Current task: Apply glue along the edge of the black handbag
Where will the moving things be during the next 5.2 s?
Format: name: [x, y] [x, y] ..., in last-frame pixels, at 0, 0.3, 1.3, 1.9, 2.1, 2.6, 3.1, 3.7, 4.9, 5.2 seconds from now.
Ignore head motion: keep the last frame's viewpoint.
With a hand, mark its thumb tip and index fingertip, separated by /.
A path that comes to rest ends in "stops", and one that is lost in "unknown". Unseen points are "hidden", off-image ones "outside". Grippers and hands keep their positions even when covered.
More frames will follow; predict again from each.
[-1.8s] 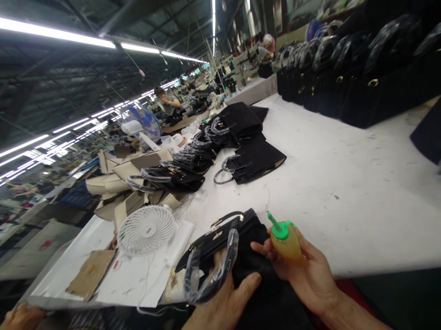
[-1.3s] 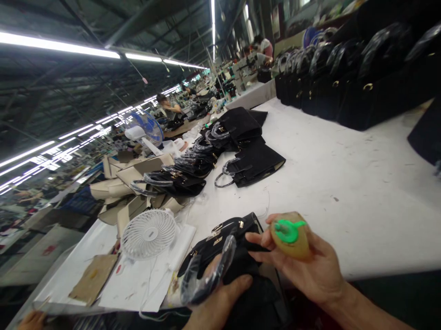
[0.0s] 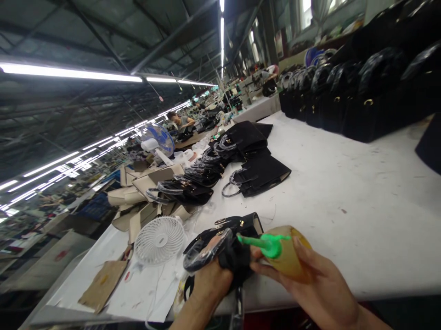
amber glue bottle with green nozzle: [286, 254] [348, 235] [372, 235] [345, 218] [344, 215] [343, 210] [339, 211] [343, 215] [349, 226] [350, 222]
black handbag with plastic-wrapped handles: [231, 249] [243, 254] [268, 265] [267, 262] [267, 262] [268, 259] [268, 259] [269, 263] stops
left hand: [230, 253]/[235, 239] [226, 241]/[235, 244] [282, 219]/[278, 218] [285, 218]/[278, 218] stops
right hand: [294, 236]/[273, 236] [355, 220]/[335, 218] [366, 232]/[364, 222] [338, 219]/[337, 214] [339, 216]/[338, 212] [335, 209]/[336, 208] [332, 209]/[335, 209] [334, 211]/[338, 212] [341, 224]/[341, 221] [346, 224]/[345, 220]

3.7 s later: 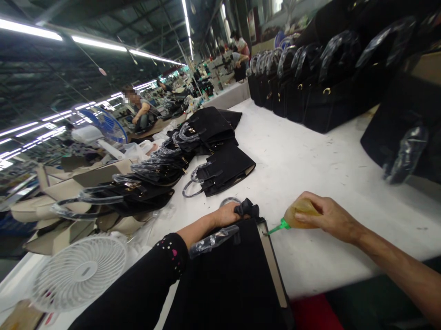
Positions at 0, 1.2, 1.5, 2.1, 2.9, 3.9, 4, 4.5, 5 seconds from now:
amber glue bottle with green nozzle: [300, 215] [306, 227] [306, 222] [310, 232] [317, 248] [333, 275] [337, 281] [337, 287] [316, 248]
black handbag with plastic-wrapped handles: [227, 277] [227, 279] [227, 279] [225, 281] [227, 282] [230, 284] [227, 283] [231, 280] [226, 244]
left hand: [249, 219]/[243, 221] [250, 219]/[244, 220] [249, 219]/[243, 220] [249, 219]/[245, 220] [249, 218]/[245, 219] [252, 217]/[243, 217] [252, 217]/[243, 216] [245, 215]/[235, 217] [219, 212]/[225, 212]
right hand: [292, 212]/[296, 211] [298, 226]/[298, 220] [303, 226]/[302, 219] [307, 239]/[304, 230] [313, 247]/[307, 236] [330, 281]/[321, 268] [333, 285]/[324, 268] [330, 292]/[322, 281] [312, 246]/[306, 237]

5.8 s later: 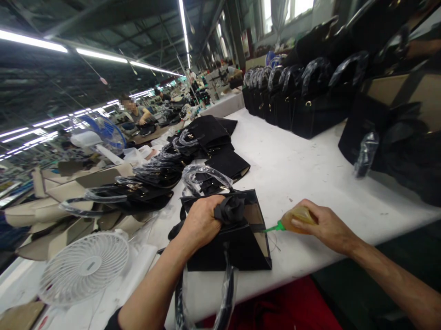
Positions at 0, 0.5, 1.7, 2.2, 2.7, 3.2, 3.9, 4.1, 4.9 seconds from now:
amber glue bottle with green nozzle: [297, 220] [296, 219] [298, 227] [298, 233] [302, 239] [303, 239] [303, 235] [307, 248] [305, 253]
black handbag with plastic-wrapped handles: [226, 237] [223, 241] [219, 248] [219, 251] [221, 258] [221, 262] [216, 271] [215, 278] [219, 280]
left hand: [217, 215]/[224, 217] [217, 223]/[226, 224] [219, 237]/[227, 240] [218, 243]/[225, 247] [215, 256]/[224, 257] [216, 257]/[224, 261] [215, 269]/[226, 273] [217, 284]/[228, 275] [213, 291]/[213, 312]
right hand: [289, 219]/[294, 219] [289, 215]/[297, 217] [292, 229]/[291, 226] [294, 233]/[293, 231] [294, 236]/[293, 234] [296, 236]/[295, 235] [297, 239]/[296, 233] [298, 246]/[302, 247] [298, 254]/[298, 254]

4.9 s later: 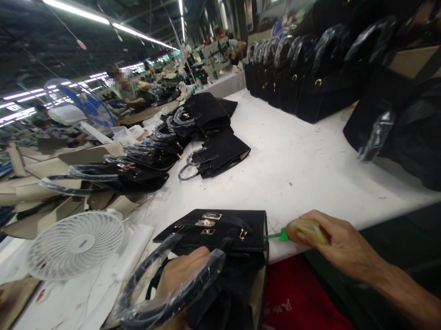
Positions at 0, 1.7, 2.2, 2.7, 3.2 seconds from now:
amber glue bottle with green nozzle: [305, 233] [317, 254] [313, 246] [316, 244] [317, 255]
right hand: [299, 234]/[297, 233] [304, 245]/[310, 251] [301, 244]/[306, 247] [308, 244]/[310, 242] [312, 265]/[311, 261]

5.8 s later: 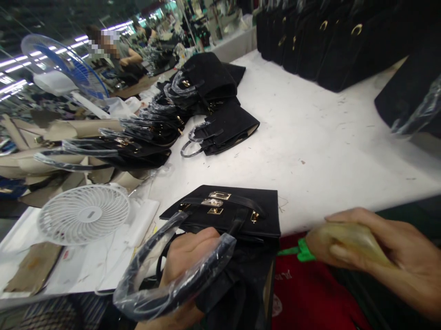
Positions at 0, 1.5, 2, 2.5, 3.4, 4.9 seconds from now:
amber glue bottle with green nozzle: [341, 247] [345, 254] [348, 220] [359, 169] [272, 132] [245, 162]
black handbag with plastic-wrapped handles: [227, 239] [229, 232] [213, 232] hidden [205, 187] [150, 190]
right hand: [336, 252]/[328, 237] [334, 249]/[321, 233] [339, 208]/[322, 212] [366, 160]/[347, 155] [275, 117]/[260, 117] [243, 141]/[226, 141]

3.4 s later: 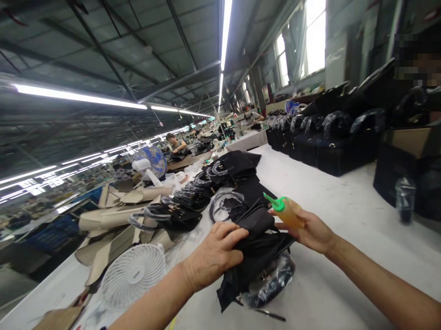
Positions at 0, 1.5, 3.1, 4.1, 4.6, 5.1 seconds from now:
amber glue bottle with green nozzle: [289, 214] [273, 237] [299, 309] outside [255, 303] [222, 277]
black handbag with plastic-wrapped handles: [252, 252] [237, 249] [241, 255] [242, 262] stops
right hand: [288, 205]/[279, 201] [271, 226]/[259, 221] outside/[292, 283] outside/[288, 313] unknown

